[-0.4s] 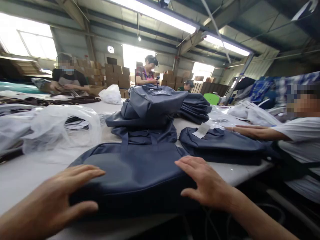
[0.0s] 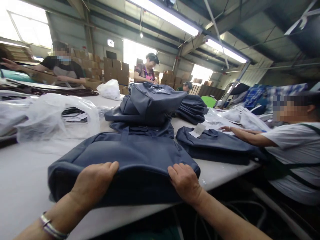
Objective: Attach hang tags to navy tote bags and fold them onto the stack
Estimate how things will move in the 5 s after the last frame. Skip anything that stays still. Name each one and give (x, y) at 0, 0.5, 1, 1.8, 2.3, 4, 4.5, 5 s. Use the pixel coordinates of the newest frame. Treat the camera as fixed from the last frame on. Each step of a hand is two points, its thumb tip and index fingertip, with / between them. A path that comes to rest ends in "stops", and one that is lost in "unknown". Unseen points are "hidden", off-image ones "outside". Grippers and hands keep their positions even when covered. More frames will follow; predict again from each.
navy tote bag: (127, 165) (129, 169) (128, 170) (134, 172) (131, 167) (137, 157) (132, 158) (118, 162)
left hand: (109, 170)/(113, 172) (65, 191)/(86, 176) (64, 174)/(74, 173) (76, 188)/(80, 188) (86, 180)/(86, 185) unknown
right hand: (171, 171)/(168, 169) (181, 179)/(175, 169) (180, 176)/(177, 177) (181, 183)/(174, 182) (181, 193)/(174, 187) (181, 175)/(186, 175) (186, 171)/(188, 173) (160, 181)/(160, 161)

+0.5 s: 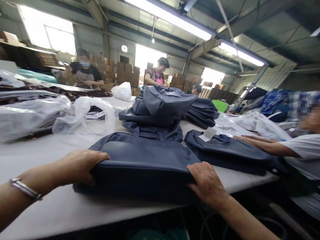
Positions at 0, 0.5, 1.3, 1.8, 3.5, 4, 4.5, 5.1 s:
navy tote bag: (142, 165) (141, 165) (146, 168) (144, 163) (149, 155) (145, 155) (132, 157) (143, 169)
left hand: (90, 177)/(106, 167) (89, 163)/(96, 163) (96, 177)/(99, 177) (105, 171)/(104, 176) unknown
right hand: (191, 180)/(186, 169) (191, 177)/(188, 177) (191, 183)/(185, 181) (191, 192)/(184, 186) (191, 177)/(196, 177) (196, 173)/(198, 175) (170, 180)/(171, 160) (177, 185)/(174, 172)

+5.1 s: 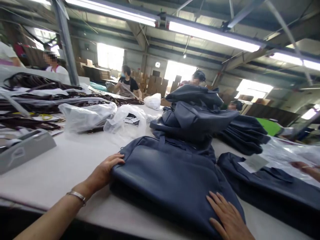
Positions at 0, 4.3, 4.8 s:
navy tote bag: (173, 183) (179, 153) (179, 153)
black and white hang tag: hidden (135, 130) (160, 134)
left hand: (117, 167)/(124, 163) (144, 120)/(141, 121) (167, 117)/(165, 119)

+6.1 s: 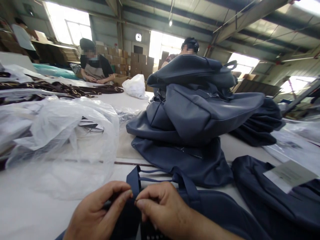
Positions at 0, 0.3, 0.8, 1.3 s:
black and white hang tag: (153, 231) (171, 226) (154, 230) (153, 231)
left hand: (131, 191)/(130, 191) (124, 185)/(128, 185) (136, 197)/(141, 200) (127, 185)/(125, 193)
right hand: (137, 203)/(136, 211) (156, 191)/(154, 198) (141, 192)/(134, 196) (142, 214)/(143, 211)

